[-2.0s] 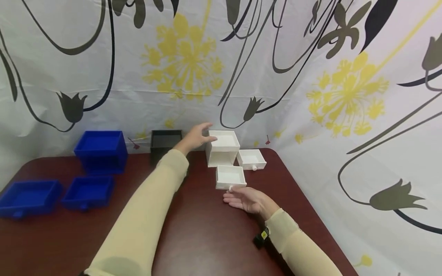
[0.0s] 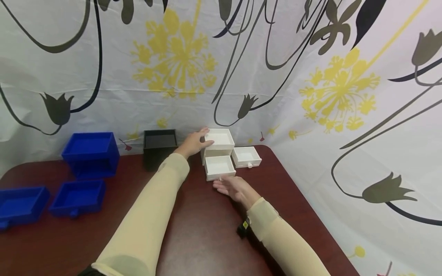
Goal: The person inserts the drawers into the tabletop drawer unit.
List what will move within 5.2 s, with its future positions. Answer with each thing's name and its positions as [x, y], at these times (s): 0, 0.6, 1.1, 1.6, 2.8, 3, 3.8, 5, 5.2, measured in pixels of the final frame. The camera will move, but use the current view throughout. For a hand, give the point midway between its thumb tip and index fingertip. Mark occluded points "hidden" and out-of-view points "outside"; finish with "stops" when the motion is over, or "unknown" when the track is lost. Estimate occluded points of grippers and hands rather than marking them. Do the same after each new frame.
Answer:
right hand: [223, 178] [222, 176] [222, 175] [223, 175] [221, 174] [222, 173] [221, 172] stops

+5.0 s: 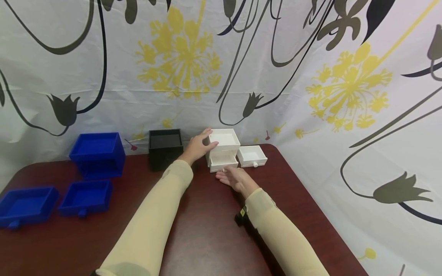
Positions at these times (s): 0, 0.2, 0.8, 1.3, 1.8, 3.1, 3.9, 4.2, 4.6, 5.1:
white drawer with knob: [223, 163] [224, 163] [225, 161] [229, 159] [229, 156] [225, 154] [218, 158] stops
right hand: [225, 170] [226, 169] [226, 169] [224, 167] [225, 166] [224, 163] [242, 167] [254, 166] [258, 163] [256, 163]

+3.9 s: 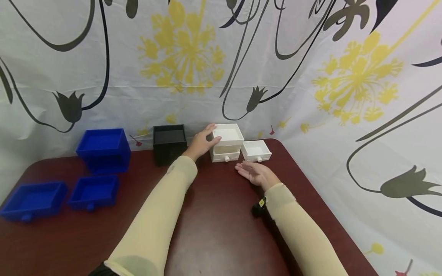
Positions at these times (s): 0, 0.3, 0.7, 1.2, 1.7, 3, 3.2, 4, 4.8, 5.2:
white drawer with knob: [256, 150] [256, 150] [256, 151] [255, 151] [259, 156] [233, 159] [230, 159] stops
right hand: [245, 162] [258, 161] [262, 158] [260, 158] [262, 163] [238, 169] [235, 169] [235, 167] stops

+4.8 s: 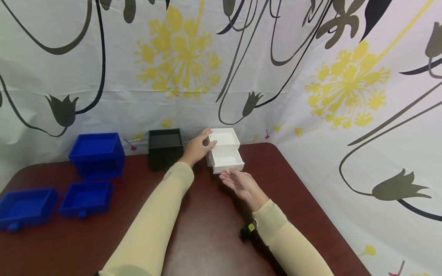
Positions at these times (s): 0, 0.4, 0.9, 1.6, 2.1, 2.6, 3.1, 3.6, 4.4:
right hand: [231, 170] [232, 169] [231, 167] [230, 165] [229, 165] [229, 163] [228, 163] [229, 162] [228, 160]

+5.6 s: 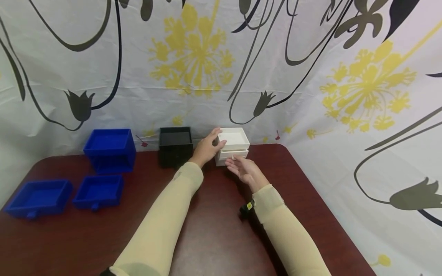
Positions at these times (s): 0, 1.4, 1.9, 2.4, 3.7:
left hand: [228, 135] [210, 164] [85, 205] [101, 203] [104, 197]

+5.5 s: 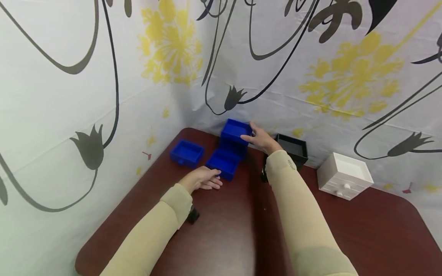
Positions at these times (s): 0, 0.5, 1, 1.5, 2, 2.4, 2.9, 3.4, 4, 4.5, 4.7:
blue drawer with knob: [223, 163] [224, 162] [227, 158] [228, 158] [229, 157] stops
left hand: [225, 175] [226, 171] [229, 168] [231, 167] [232, 167] stops

